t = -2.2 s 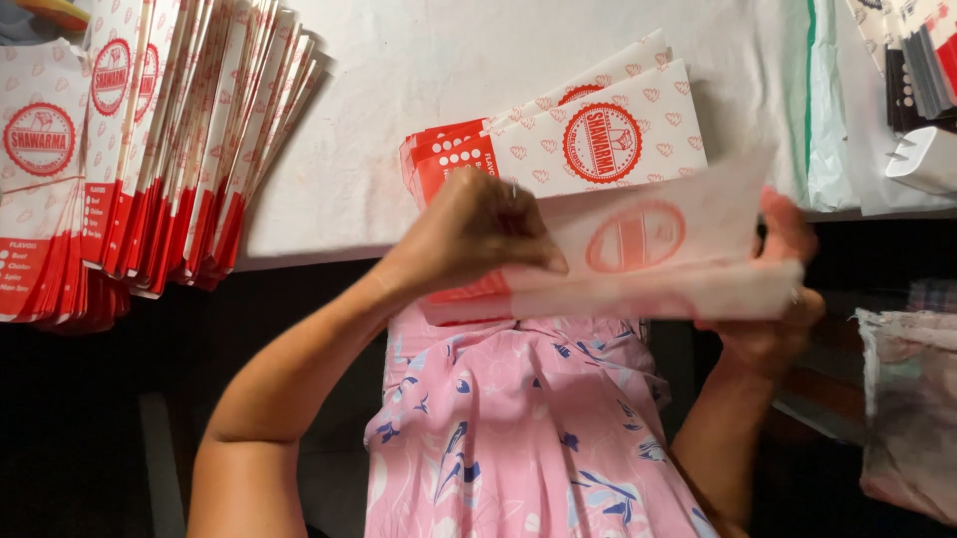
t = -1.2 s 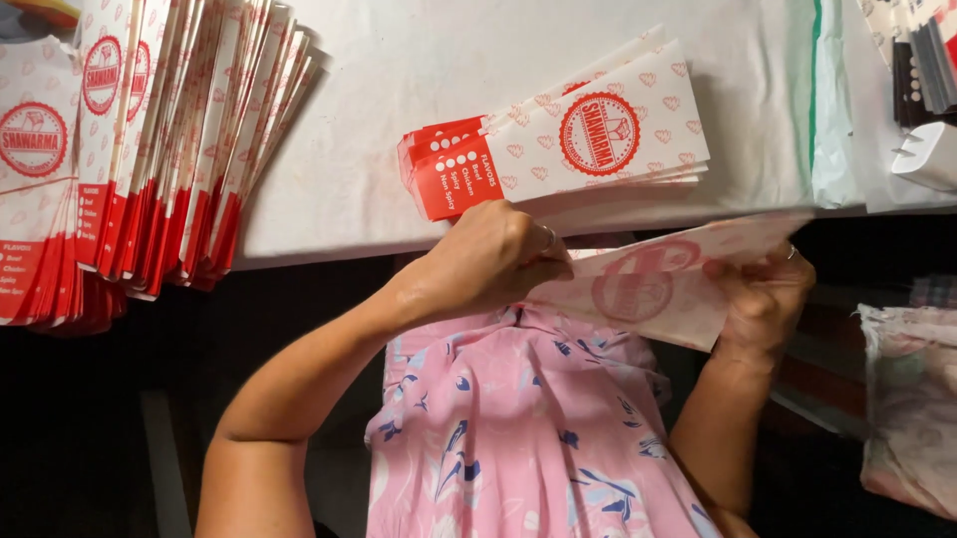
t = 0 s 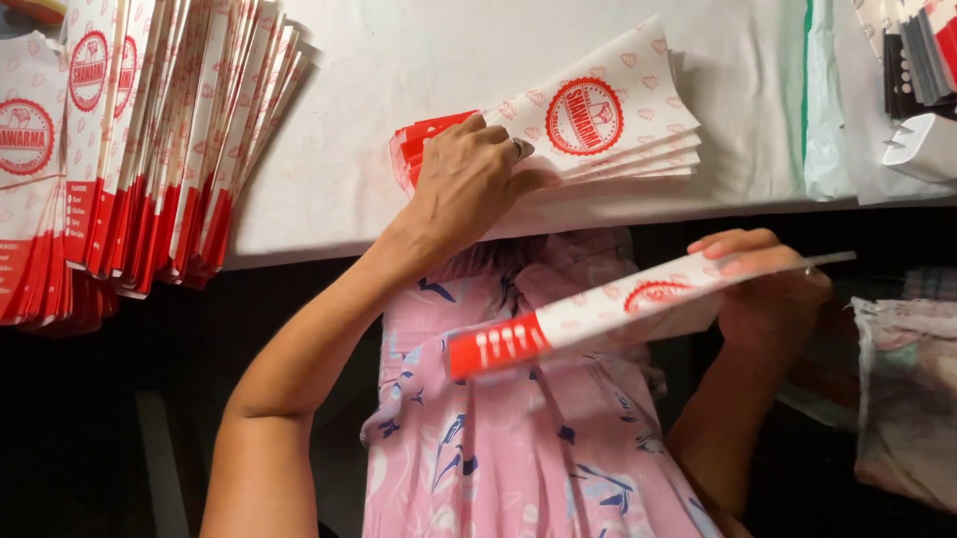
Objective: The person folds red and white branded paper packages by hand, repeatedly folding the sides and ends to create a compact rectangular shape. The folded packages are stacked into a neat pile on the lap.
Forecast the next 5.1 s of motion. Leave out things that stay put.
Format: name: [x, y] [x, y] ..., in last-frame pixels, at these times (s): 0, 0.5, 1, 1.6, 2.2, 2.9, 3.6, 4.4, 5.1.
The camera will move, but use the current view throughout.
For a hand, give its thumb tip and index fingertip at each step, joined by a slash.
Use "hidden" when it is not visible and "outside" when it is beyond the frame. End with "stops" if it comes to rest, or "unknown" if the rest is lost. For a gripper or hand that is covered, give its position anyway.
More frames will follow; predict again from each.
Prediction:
first bunch of nested shawarma wrappers: [621, 308] [617, 272] [615, 267] [603, 343] [612, 303] [619, 281] [666, 388] [602, 147] hidden
red and white shawarma wrapper: hidden hidden [615, 249] [594, 171] [555, 133] [555, 133] hidden hidden hidden
red and white shawarma wrapper: hidden hidden hidden hidden hidden [619, 257] [588, 141] hidden hidden
left hand: [556, 179]/[508, 175] [557, 269]/[557, 267] [555, 269]/[543, 254] [521, 146]/[527, 143] [575, 216]/[544, 203] [563, 284]/[557, 274] [535, 105]/[531, 97] [414, 58]/[416, 89] [495, 216]/[493, 79]
right hand: [742, 289]/[733, 276] [696, 262]/[730, 223] [694, 272]/[758, 219] [805, 314]/[807, 266] [708, 272]/[715, 264] [698, 281]/[768, 235] [828, 362]/[795, 365] [712, 108]/[716, 121] [617, 219]/[545, 76]

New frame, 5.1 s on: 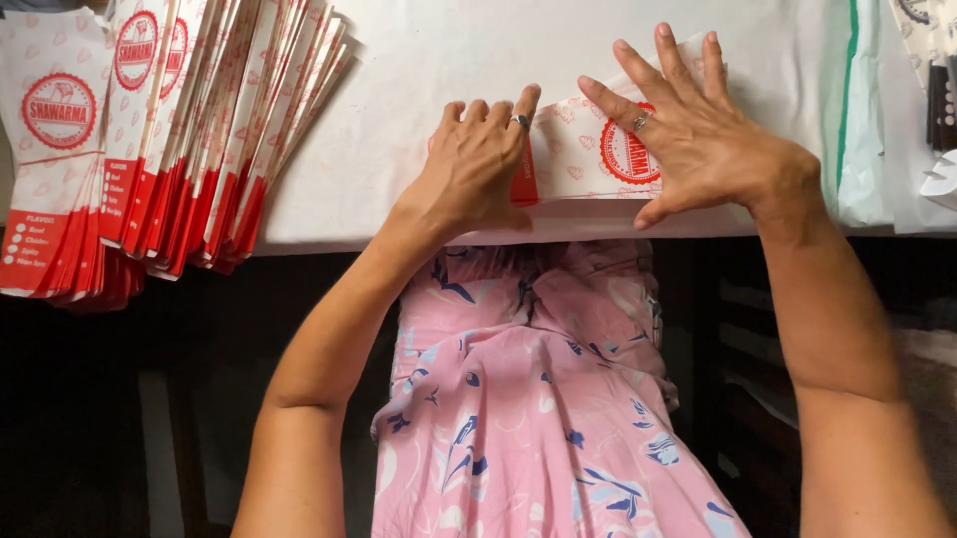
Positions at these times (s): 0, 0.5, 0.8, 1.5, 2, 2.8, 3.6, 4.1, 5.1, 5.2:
second bunch of nested shawarma wrappers: [129, 105] [129, 105] [129, 105] [129, 105] [130, 100] [647, 232] [625, 262] [625, 290] [642, 280] [640, 276]
red and white shawarma wrapper: hidden hidden hidden hidden hidden hidden hidden [618, 260] [590, 141] [590, 141]
left hand: [521, 220]/[531, 84] [493, 181]/[531, 93] [590, 182]/[569, 79] [564, 175]/[557, 103] [191, 119]/[110, 97] [587, 270]/[598, 257] [565, 265]/[558, 257] [567, 275]/[517, 265] [603, 248]/[555, 240] [592, 266]/[586, 257]
right hand: [644, 231]/[586, 85] [649, 205]/[593, 82] [596, 184]/[605, 66] [653, 169]/[689, 88] [806, 143]/[796, 100] [733, 267]/[802, 151] [780, 309]/[798, 217] [712, 297]/[727, 259] [733, 271]/[738, 247] [726, 266]/[736, 238]

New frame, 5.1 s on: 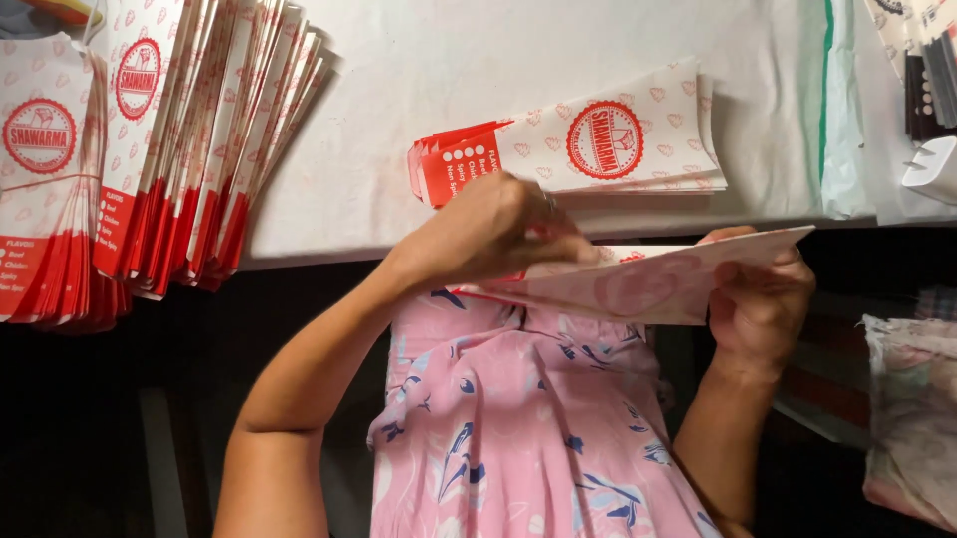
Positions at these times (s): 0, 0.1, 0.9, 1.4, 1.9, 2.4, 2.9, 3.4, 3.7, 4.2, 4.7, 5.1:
second bunch of nested shawarma wrappers: [628, 282] [627, 279] [620, 292] [675, 424] [638, 353] [618, 286] [619, 292] [621, 296] [674, 429] [618, 313] [621, 275] [620, 295]
red and white shawarma wrapper: hidden hidden [620, 256] [604, 169] [579, 125] [515, 105] [515, 105] [515, 105] hidden hidden hidden hidden
red and white shawarma wrapper: hidden hidden hidden hidden hidden hidden [619, 263] [621, 261] [614, 138] [572, 153] [570, 161] [570, 161]
left hand: [587, 253]/[540, 245] [577, 270]/[571, 262] [571, 287]/[564, 277] [565, 114]/[554, 117] [560, 153]/[538, 155] [564, 272]/[567, 276] [567, 284]/[566, 281] [573, 280]/[566, 269] [562, 85]/[541, 89] [588, 212]/[529, 197] [557, 278]/[562, 284] [569, 292]/[563, 279]
right hand: [721, 270]/[727, 245] [714, 265]/[724, 236] [695, 299]/[780, 244] [816, 399]/[791, 377] [786, 331]/[737, 310] [688, 261]/[700, 245] [700, 288]/[768, 248] [705, 295]/[729, 272] [809, 401]/[787, 389] [746, 293]/[733, 292] [701, 283]/[776, 227] [697, 294]/[749, 252]

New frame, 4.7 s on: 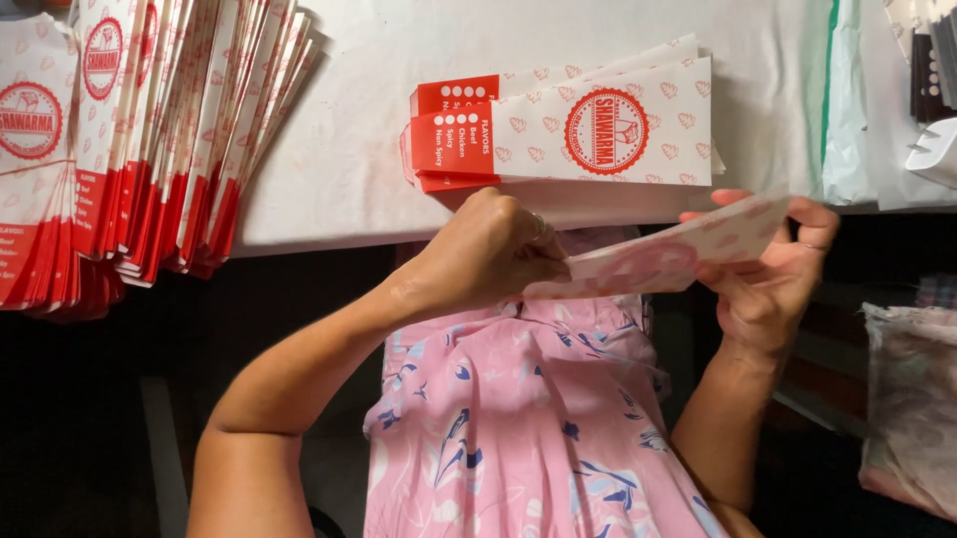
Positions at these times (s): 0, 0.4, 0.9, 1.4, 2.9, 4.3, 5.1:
second bunch of nested shawarma wrappers: [621, 265] [619, 284] [676, 397] [626, 266] [617, 295] [671, 400] [624, 264]
red and white shawarma wrapper: hidden [619, 248] [590, 86] [566, 123] hidden hidden hidden
left hand: [556, 268]/[561, 274] [568, 282]/[561, 268] [558, 79]/[549, 82] [589, 252]/[570, 242] [574, 186]/[539, 156] [545, 52]/[535, 45] [573, 253]/[569, 250]
right hand: [702, 273]/[780, 215] [698, 283]/[752, 241] [816, 367]/[776, 341] [703, 246]/[737, 267] [735, 275]/[720, 274] [817, 371]/[780, 343] [702, 256]/[749, 228]

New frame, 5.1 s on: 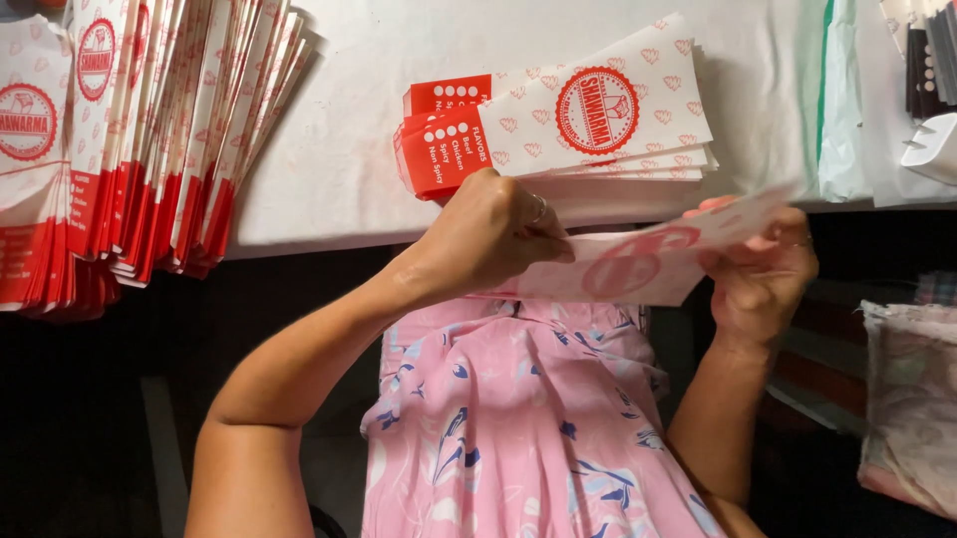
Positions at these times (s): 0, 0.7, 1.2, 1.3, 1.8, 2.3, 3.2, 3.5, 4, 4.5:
second bunch of nested shawarma wrappers: [621, 263] [627, 353] [630, 315] [623, 291] [624, 253] [631, 271] [623, 153] [583, 132] [592, 121] hidden
red and white shawarma wrapper: hidden [604, 171] [561, 129] [563, 135] [563, 135] [563, 135] hidden hidden hidden hidden
red and white shawarma wrapper: hidden hidden hidden hidden hidden [624, 224] [556, 95] hidden hidden hidden
left hand: [569, 252]/[564, 249] [544, 142]/[547, 137] [563, 185]/[537, 166] [588, 215]/[564, 210] [567, 249]/[565, 247] [567, 227]/[562, 221] [429, 35]/[434, 30] [492, 149]/[477, 66] [514, 191]/[521, 80] [490, 155]/[534, 64]
right hand: [699, 255]/[746, 226] [764, 324]/[829, 276] [759, 286]/[750, 285] [716, 269]/[734, 260] [719, 265]/[797, 220] [715, 296]/[753, 264] [741, 109]/[757, 116] [767, 115]/[686, 109] [763, 53]/[709, 50] [625, 192]/[560, 63]

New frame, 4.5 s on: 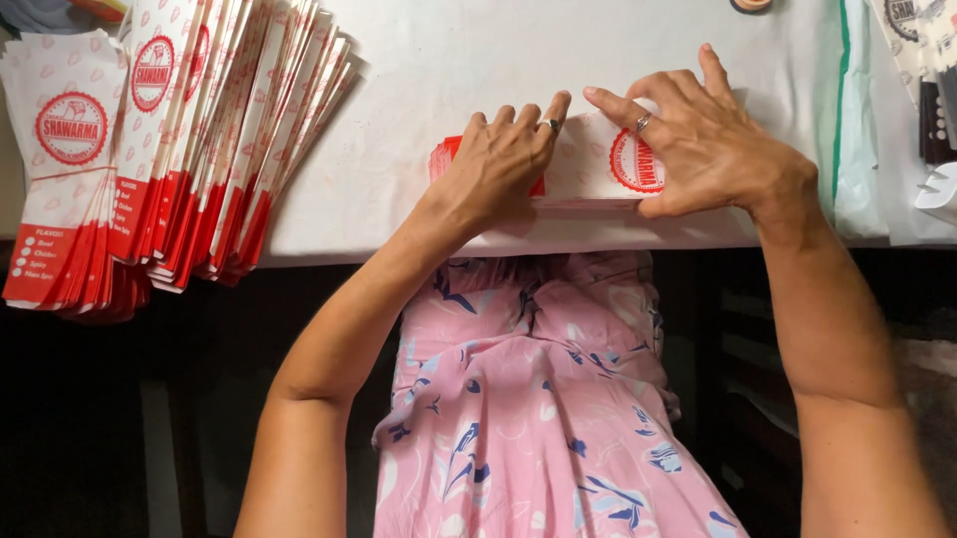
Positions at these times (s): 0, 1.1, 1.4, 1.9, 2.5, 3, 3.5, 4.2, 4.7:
stack of red and white shawarma wrappers: [586, 161] [585, 164] [589, 162] [586, 167] [628, 95] [636, 96] [649, 96] [618, 116] [565, 111]
left hand: [514, 176]/[563, 93] [580, 189]/[569, 113] [587, 188]/[572, 105] [525, 182]/[459, 135] [587, 158]/[556, 43] [602, 155]/[559, 23] [615, 156]/[557, 30] [594, 167]/[558, 84] [554, 152]/[526, 84]
right hand: [644, 217]/[588, 93] [619, 166]/[621, 96] [627, 159]/[611, 96] [644, 155]/[642, 127] [580, 160]/[635, 86] [574, 173]/[614, 108] [584, 171]/[611, 124] [570, 212]/[600, 139] [585, 201]/[627, 116]

